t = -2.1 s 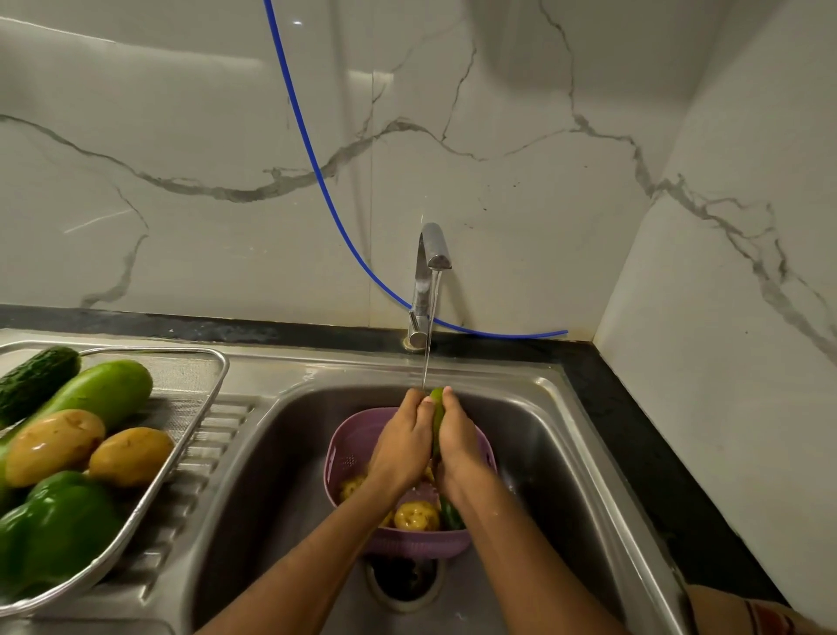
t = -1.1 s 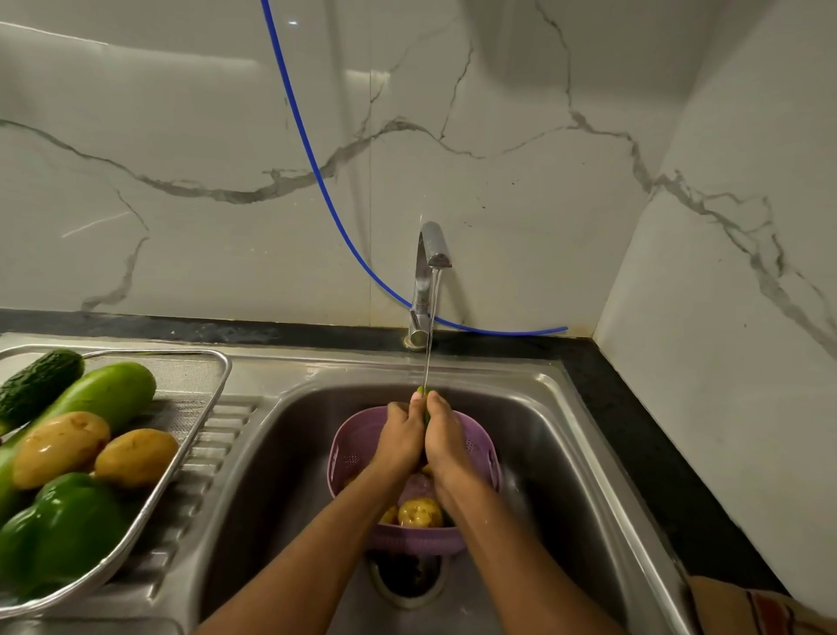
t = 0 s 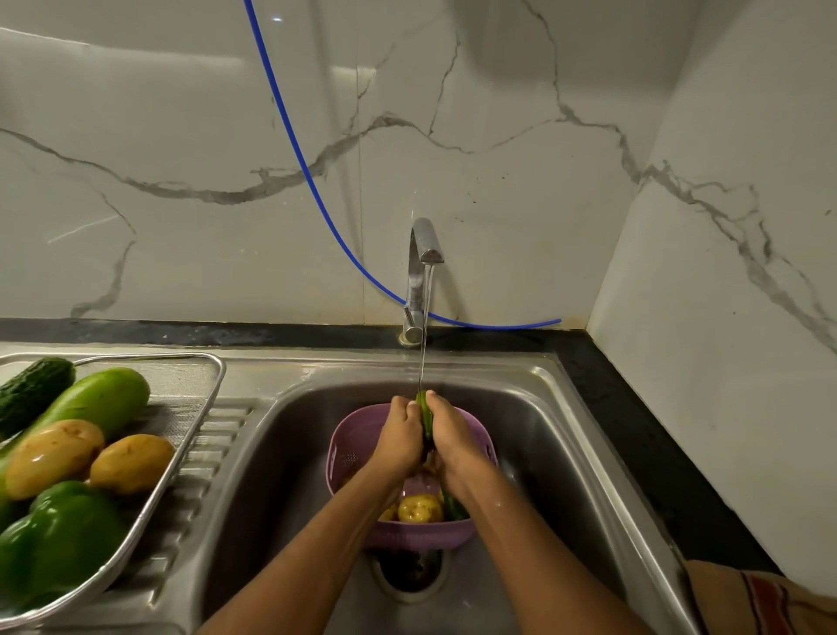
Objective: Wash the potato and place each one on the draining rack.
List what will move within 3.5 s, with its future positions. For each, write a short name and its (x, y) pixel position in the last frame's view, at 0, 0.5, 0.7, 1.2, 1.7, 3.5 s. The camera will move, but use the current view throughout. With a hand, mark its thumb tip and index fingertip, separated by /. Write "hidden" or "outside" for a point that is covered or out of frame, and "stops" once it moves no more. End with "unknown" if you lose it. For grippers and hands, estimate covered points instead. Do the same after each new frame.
left hand: (413, 402)/(423, 412) (413, 394)/(429, 395) (414, 385)/(441, 404) (414, 380)/(441, 391) (415, 386)/(441, 385) (420, 397)/(431, 391)
right hand: (426, 393)/(406, 412) (420, 400)/(410, 418) (434, 389)/(416, 431) (440, 393)/(421, 426) (429, 401)/(418, 410) (423, 393)/(413, 411)

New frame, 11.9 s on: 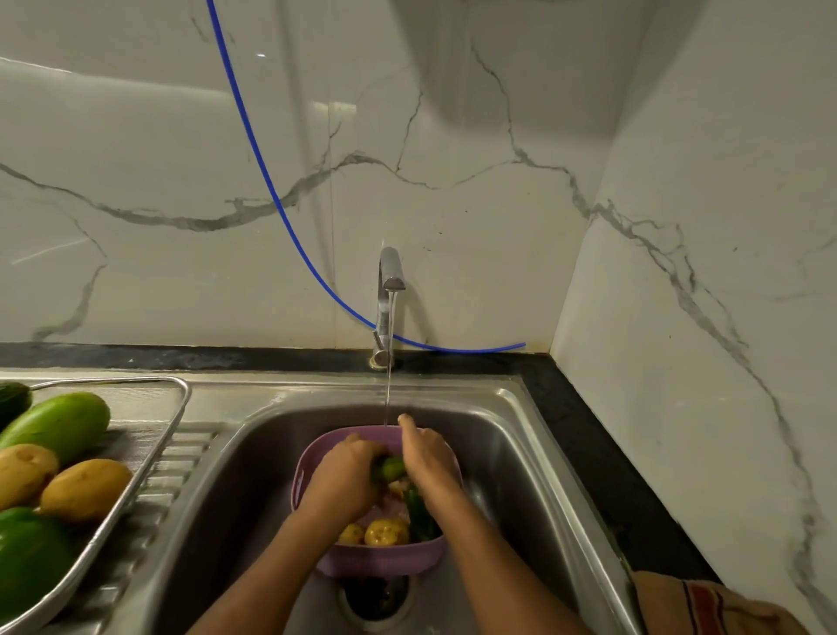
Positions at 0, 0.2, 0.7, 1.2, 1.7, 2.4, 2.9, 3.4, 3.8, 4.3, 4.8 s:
light green cucumber: (388, 467) (392, 499) (211, 415) outside outside outside stops
dark green cucumber: (418, 513) (418, 513) (418, 513) (410, 507) (411, 507) (408, 481) (403, 461) (394, 462) (403, 458) (404, 472) (408, 479)
left hand: (385, 476)/(395, 450) (390, 496)/(385, 486) (239, 425)/(229, 390) outside (19, 410)/outside (387, 480)/(382, 491) (384, 402)/(403, 411) (384, 394)/(399, 404) (391, 390)/(408, 392) (392, 385)/(408, 403) (388, 393)/(400, 407)
right hand: (403, 415)/(393, 451) (380, 440)/(383, 474) (382, 448)/(388, 460) (378, 451)/(386, 462) (382, 450)/(388, 464) (405, 497)/(420, 488) (391, 440)/(388, 451) (375, 459)/(378, 465) (381, 455)/(384, 457) (379, 472)/(380, 468) (382, 466)/(382, 469)

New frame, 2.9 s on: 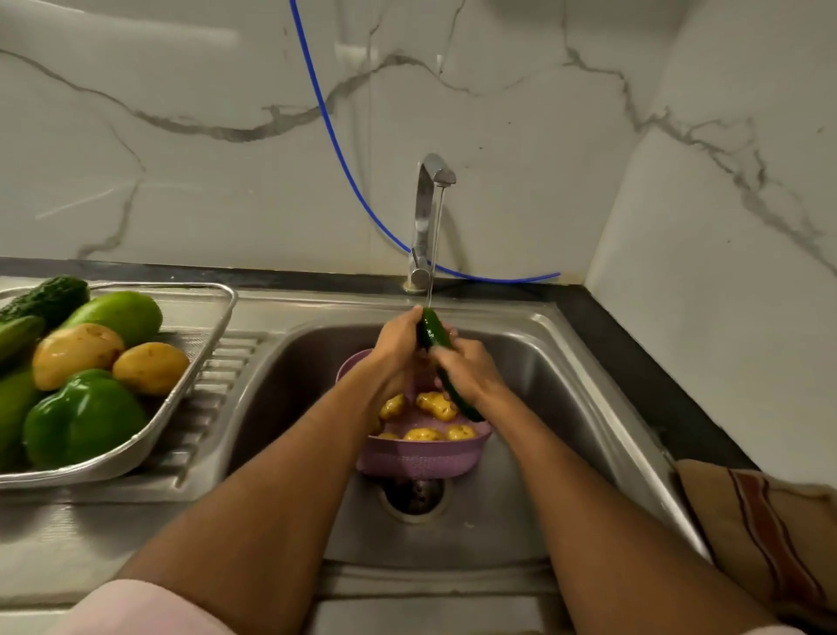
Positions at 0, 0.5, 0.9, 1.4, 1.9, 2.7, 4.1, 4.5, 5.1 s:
dark green cucumber: (446, 361) (437, 363) (446, 360) (447, 372) (448, 384) (441, 375) (432, 374) (431, 373) (423, 368)
left hand: (423, 314)/(442, 322) (423, 305)/(438, 315) (430, 302)/(447, 304) (431, 297)/(448, 313) (425, 309)/(436, 325) (424, 343)/(429, 339) (429, 346)/(428, 342) (429, 343)/(426, 338) (420, 311)/(428, 314)
right hand: (430, 349)/(427, 360) (413, 368)/(416, 374) (419, 365)/(421, 368) (417, 381)/(418, 378) (419, 377)/(419, 380) (441, 333)/(432, 345) (451, 311)/(419, 334) (444, 309)/(412, 333) (426, 332)/(431, 310)

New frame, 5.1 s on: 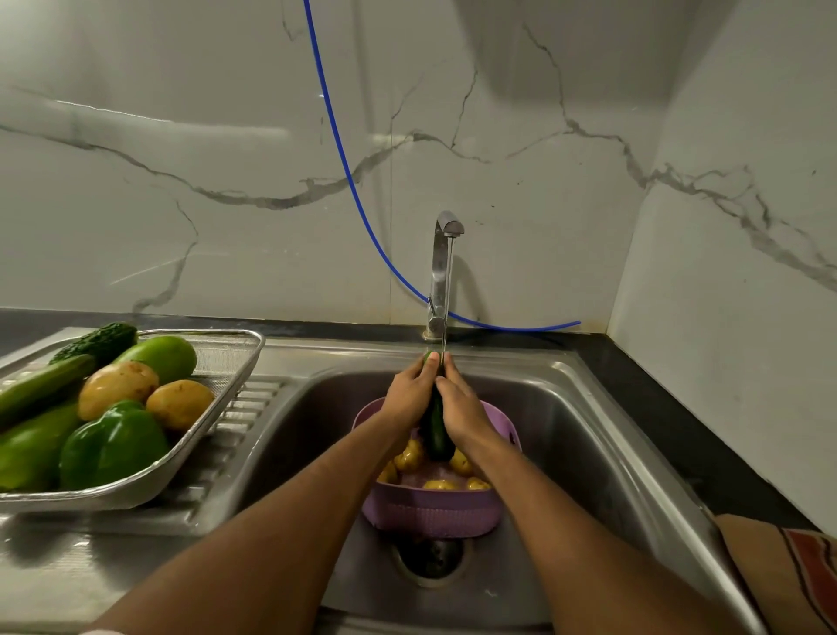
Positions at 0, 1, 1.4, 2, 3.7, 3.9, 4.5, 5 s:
dark green cucumber: (437, 412) (448, 401) (433, 412) (431, 402) (437, 397) (435, 386) (437, 396) (440, 396)
left hand: (435, 356)/(444, 360) (448, 363)/(457, 384) (416, 372)/(431, 392) (429, 374)/(433, 387) (437, 354)/(433, 347) (431, 348)/(427, 338) (440, 347)/(439, 333) (442, 352)/(434, 328)
right hand: (441, 378)/(446, 356) (449, 368)/(434, 381) (434, 384)/(415, 401) (438, 381)/(429, 379) (445, 376)/(426, 389) (452, 376)/(433, 382) unknown

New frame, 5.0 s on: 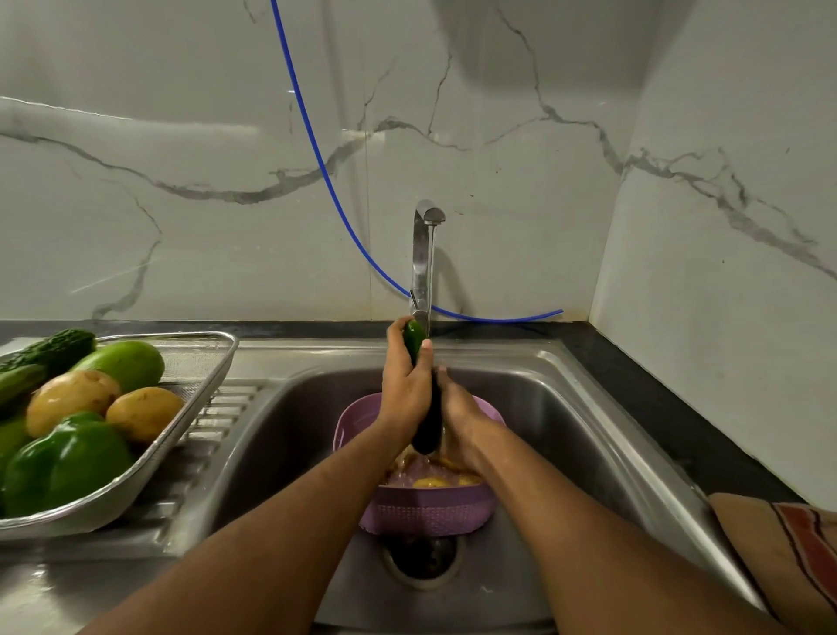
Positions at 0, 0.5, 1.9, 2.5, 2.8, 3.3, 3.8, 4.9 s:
dark green cucumber: (426, 390) (430, 395) (432, 369) (429, 381) (426, 359) (407, 382) (422, 386) (421, 401)
left hand: (427, 344)/(417, 320) (428, 348)/(415, 328) (423, 321)/(433, 320) (438, 332)/(430, 330) (400, 329)/(396, 335) (363, 363)/(368, 380) (399, 397)/(419, 427) (415, 401)/(433, 440)
right hand: (436, 363)/(407, 386) (443, 350)/(410, 367) (452, 366)/(431, 383) (406, 414)/(409, 392) (433, 390)/(450, 367) (406, 369)/(420, 368) (428, 334)/(426, 344) (415, 348)/(400, 360)

